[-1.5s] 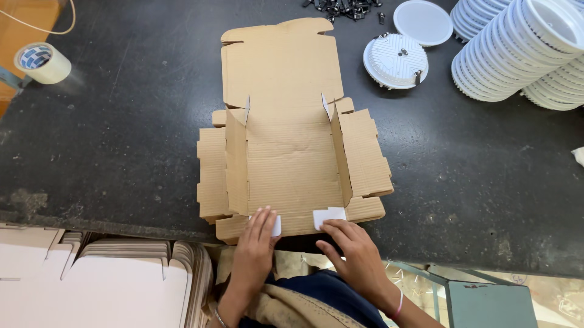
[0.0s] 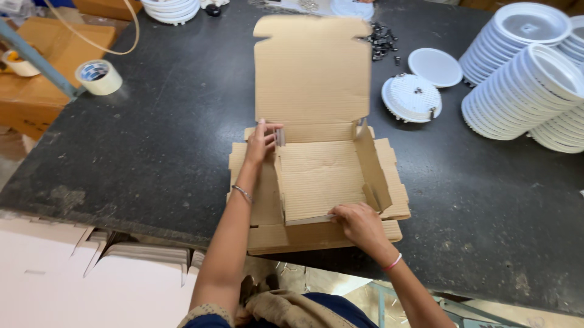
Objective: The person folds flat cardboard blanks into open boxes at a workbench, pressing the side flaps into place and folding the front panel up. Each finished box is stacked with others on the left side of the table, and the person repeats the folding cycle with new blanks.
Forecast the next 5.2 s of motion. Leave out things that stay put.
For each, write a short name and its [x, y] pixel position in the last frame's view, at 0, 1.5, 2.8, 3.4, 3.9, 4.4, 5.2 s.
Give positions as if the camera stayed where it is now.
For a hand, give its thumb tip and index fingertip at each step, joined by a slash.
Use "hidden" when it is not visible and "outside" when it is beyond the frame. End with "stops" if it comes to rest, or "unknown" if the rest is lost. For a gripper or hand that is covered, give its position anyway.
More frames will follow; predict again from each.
folding cardboard box: [319, 137] [325, 142] [344, 126] [361, 141] [357, 140] [353, 140] [349, 141]
left hand: [261, 117]/[282, 124] [284, 160]/[272, 149] [280, 165]/[288, 147] [280, 180]/[287, 172] [323, 213]/[317, 212] [313, 198]/[307, 191] [329, 209]/[318, 206]
right hand: [337, 218]/[334, 216] [299, 227]/[311, 207] [353, 210]/[338, 199] [373, 199]/[364, 185] [379, 195]/[360, 192] [358, 179]/[347, 176] [337, 209]/[346, 191]

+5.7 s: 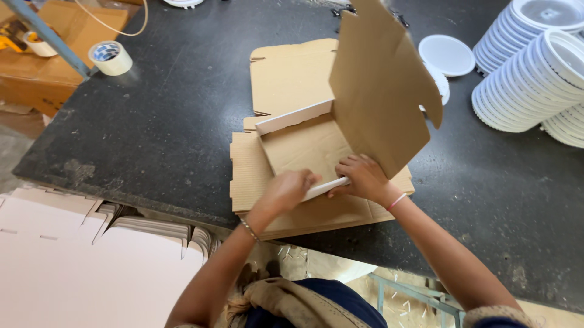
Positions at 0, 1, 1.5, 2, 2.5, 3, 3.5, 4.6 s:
folding cardboard box: [342, 128] [293, 118] [296, 127] [298, 130] [303, 125] [283, 107] [137, 95] [143, 101]
folding cardboard box: [255, 169] [255, 169] [255, 169] [255, 169] [255, 169] [255, 169] [255, 169] [317, 137]
left hand: [318, 179]/[309, 181] [297, 200]/[303, 198] [317, 209]/[323, 203] [313, 213]/[323, 208] [324, 193]/[316, 176] [234, 170]/[232, 167] [103, 138]/[84, 127] [237, 181]/[232, 166]
right hand: [330, 196]/[344, 178] [348, 192]/[345, 178] [387, 253]/[392, 240] [368, 228]/[372, 198] [376, 219]/[380, 188] [384, 202]/[383, 182] [382, 198]/[389, 187] [390, 181]/[408, 170]

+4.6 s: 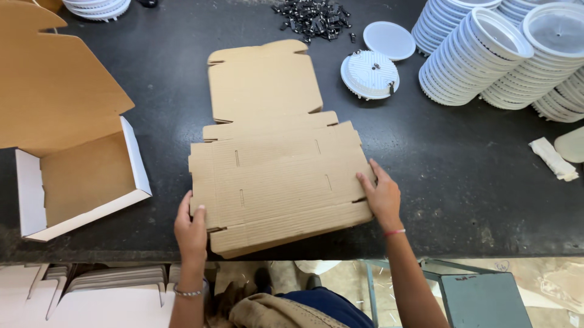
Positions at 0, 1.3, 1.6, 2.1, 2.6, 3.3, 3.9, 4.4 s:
stack of flat brown cardboard blanks: [292, 237] [286, 247] stops
left hand: [201, 206]/[192, 191] [266, 213]/[246, 191] [298, 213]/[273, 191] [230, 136]/[221, 142] [244, 153]/[235, 136] [247, 130]/[246, 135] [181, 179]/[193, 180] [282, 260]/[274, 237]
right hand: [357, 174]/[372, 160] [338, 190]/[340, 167] [286, 214]/[301, 183] [313, 122]/[309, 130] [308, 140]/[314, 122] [292, 127]/[296, 131] [375, 137]/[356, 145] [326, 243]/[326, 235]

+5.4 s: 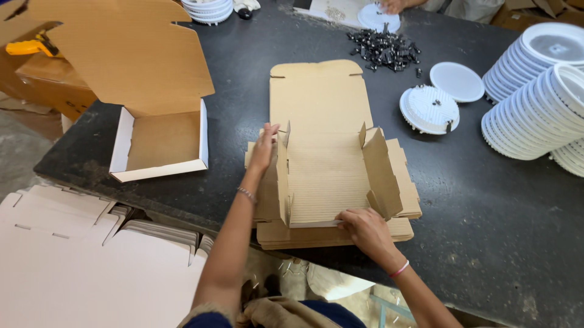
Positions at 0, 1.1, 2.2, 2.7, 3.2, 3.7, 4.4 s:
folding cardboard box: [324, 150] [331, 145] [335, 147] [335, 147] [332, 147] [328, 140] [334, 141]
left hand: [268, 120]/[281, 121] [286, 141]/[282, 134] [300, 157]/[282, 144] [300, 157]/[279, 141] [296, 160]/[275, 138] [328, 207]/[317, 198] [325, 191]/[321, 187]
right hand: [340, 225]/[341, 221] [333, 228]/[306, 208] [312, 202]/[320, 195] [321, 156]/[310, 164] [313, 191]/[324, 176] [363, 206]/[357, 194] [338, 204]/[351, 201]

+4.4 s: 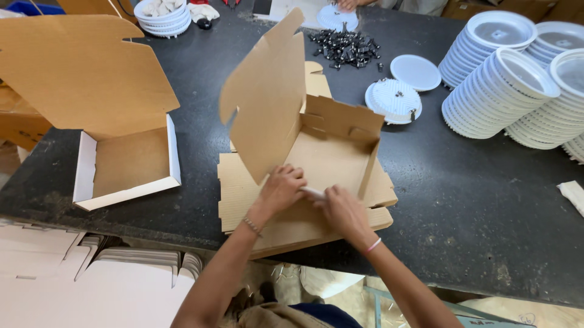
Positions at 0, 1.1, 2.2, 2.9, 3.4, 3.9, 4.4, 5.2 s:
folding cardboard box: [306, 141] [327, 140] [329, 137] [310, 131] [101, 121] [108, 121] stops
folding cardboard box: [239, 190] [239, 190] [239, 190] [239, 190] [239, 190] [296, 160] stops
stack of flat brown cardboard blanks: [306, 244] [306, 244] [306, 244] [306, 244] [306, 244] [306, 244] [306, 244] [318, 242]
left hand: [304, 191]/[299, 188] [314, 218]/[300, 206] [315, 203]/[306, 202] [293, 200]/[293, 197] [152, 147]/[148, 142] [267, 169]/[249, 150] [379, 279]/[381, 238] [232, 208]/[213, 203]
right hand: [317, 203]/[329, 198] [360, 192]/[339, 184] [325, 203]/[328, 186] [312, 198]/[312, 176] [304, 220]/[301, 203] [354, 180]/[353, 171] [400, 206]/[395, 214] [376, 193]/[393, 177]

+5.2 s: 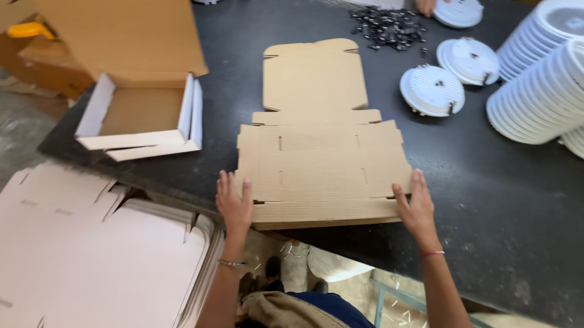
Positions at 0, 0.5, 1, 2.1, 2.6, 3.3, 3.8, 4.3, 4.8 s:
left hand: [248, 180]/[231, 172] [256, 184]/[260, 182] [267, 194]/[268, 190] [279, 121]/[280, 125] [290, 144]/[288, 127] [297, 138]/[299, 132] [291, 111]/[289, 118] [224, 148]/[234, 144] [299, 241]/[298, 215]
right hand: [395, 186]/[417, 171] [414, 175]/[418, 164] [383, 183]/[383, 169] [358, 122]/[354, 129] [352, 143]/[362, 127] [337, 140]/[346, 137] [348, 112]/[348, 124] [416, 140]/[392, 145] [351, 239]/[351, 232]

